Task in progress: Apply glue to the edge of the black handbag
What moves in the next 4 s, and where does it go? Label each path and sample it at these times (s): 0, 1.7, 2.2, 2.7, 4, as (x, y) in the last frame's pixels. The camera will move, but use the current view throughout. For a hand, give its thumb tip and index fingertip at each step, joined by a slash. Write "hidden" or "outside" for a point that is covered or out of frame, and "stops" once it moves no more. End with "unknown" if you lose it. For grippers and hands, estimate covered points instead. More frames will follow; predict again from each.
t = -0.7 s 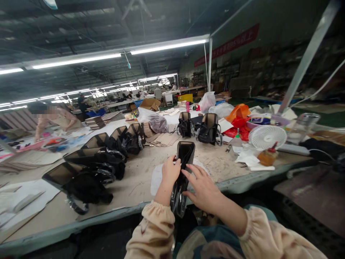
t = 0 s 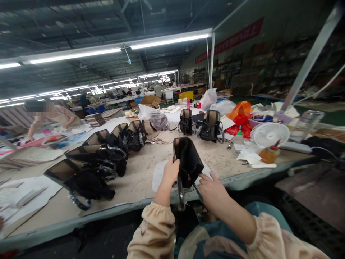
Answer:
left hand: (177, 161)/(178, 160) (176, 162)/(171, 158) (177, 162)/(172, 158) (176, 161)/(174, 158) (176, 161)/(180, 165)

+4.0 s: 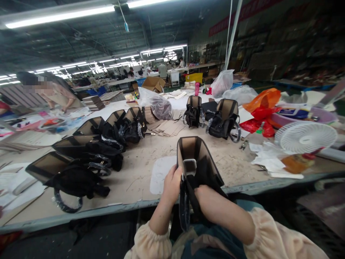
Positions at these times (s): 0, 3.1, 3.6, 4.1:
black handbag: (198, 173) (200, 173) (216, 182) (198, 178)
right hand: (197, 203)/(194, 207) (204, 219)/(195, 185) unknown

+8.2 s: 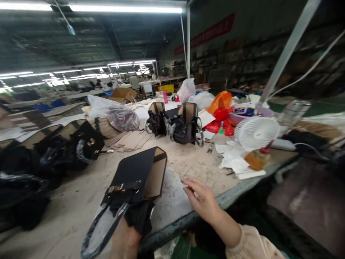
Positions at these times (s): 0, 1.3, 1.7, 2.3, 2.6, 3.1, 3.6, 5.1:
black handbag: hidden hidden (133, 183) (133, 182) (130, 183) (119, 185) (125, 185) (129, 187)
amber glue bottle with red nozzle: (257, 158) (277, 157) (283, 146) (206, 177) (188, 193) (183, 205) (177, 208) (178, 205)
right hand: (190, 188)/(185, 182) (269, 156)/(277, 155) (273, 143)/(277, 141) (204, 179)/(213, 165) (195, 197)/(193, 182) (192, 204)/(194, 193) (191, 205)/(192, 199) (191, 203)/(191, 199)

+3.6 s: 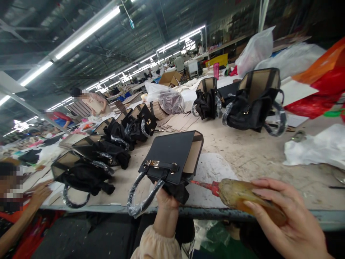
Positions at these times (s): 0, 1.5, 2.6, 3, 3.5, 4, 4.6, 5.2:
black handbag: (172, 158) (175, 162) (177, 162) (175, 162) (176, 163) (177, 163) stops
amber glue bottle with red nozzle: (246, 198) (245, 195) (250, 188) (250, 179) (244, 181) (251, 174) (247, 181) (251, 171)
left hand: (162, 172)/(164, 165) (165, 175)/(164, 165) (169, 171)/(171, 166) (166, 173)/(165, 167) (166, 175)/(168, 166) (165, 176)/(165, 167) (165, 175)/(166, 166) (163, 174)/(166, 164)
right hand: (251, 200)/(255, 194) (250, 197)/(252, 194) (247, 191)/(249, 187) (246, 182)/(249, 181) (244, 184)/(245, 183) (247, 175)/(250, 173) (243, 178)/(245, 179) (246, 171)/(249, 171)

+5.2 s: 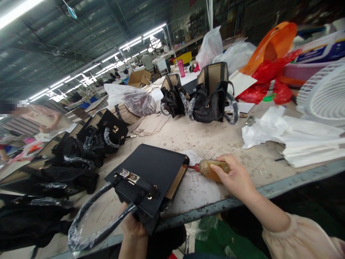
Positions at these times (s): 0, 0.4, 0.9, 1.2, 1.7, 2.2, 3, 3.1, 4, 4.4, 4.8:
black handbag: (149, 176) (150, 174) (150, 174) (150, 174) (149, 174) (149, 174) (147, 178) (146, 180) (162, 162) (164, 158) (169, 150)
amber glue bottle with red nozzle: (213, 170) (213, 170) (213, 168) (215, 170) (213, 167) (213, 169) (204, 175) (204, 176) (207, 174) (211, 172) (211, 167)
left hand: (133, 191)/(135, 177) (133, 192)/(134, 178) (136, 189)/(136, 176) (136, 191)/(136, 178) (136, 189)/(139, 177) (137, 187)/(135, 176) (125, 188)/(128, 175) (124, 186)/(127, 175) (143, 151)/(149, 143) (146, 146)/(153, 140) (153, 133)/(157, 130)
right hand: (214, 164)/(216, 163) (214, 165)/(217, 164) (214, 162)/(217, 161) (216, 164)/(219, 163) (214, 161)/(218, 160) (213, 164)/(217, 163) (205, 172)/(204, 169) (205, 173)/(206, 171) (209, 174)/(209, 171) (214, 172)/(213, 170) (214, 171)/(212, 168)

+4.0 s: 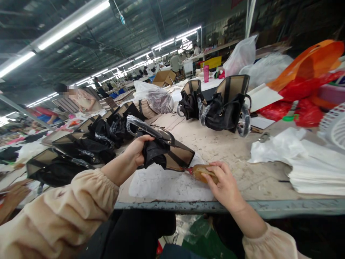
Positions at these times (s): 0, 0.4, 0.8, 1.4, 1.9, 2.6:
black handbag: (168, 153) (170, 150) (176, 145) (177, 143) (178, 142) (180, 142)
amber glue bottle with red nozzle: (204, 173) (209, 172) (210, 169) (212, 169) (214, 166) (215, 163)
left hand: (155, 141)/(161, 136) (159, 137)/(165, 134) (166, 128)/(170, 127) (167, 128)/(170, 125) (170, 126)/(174, 123) (173, 125)/(176, 123)
right hand: (206, 173)/(207, 171) (211, 173)/(211, 171) (212, 173)/(210, 170) (213, 170)/(213, 169) (216, 167)/(216, 165) (219, 166)/(217, 164)

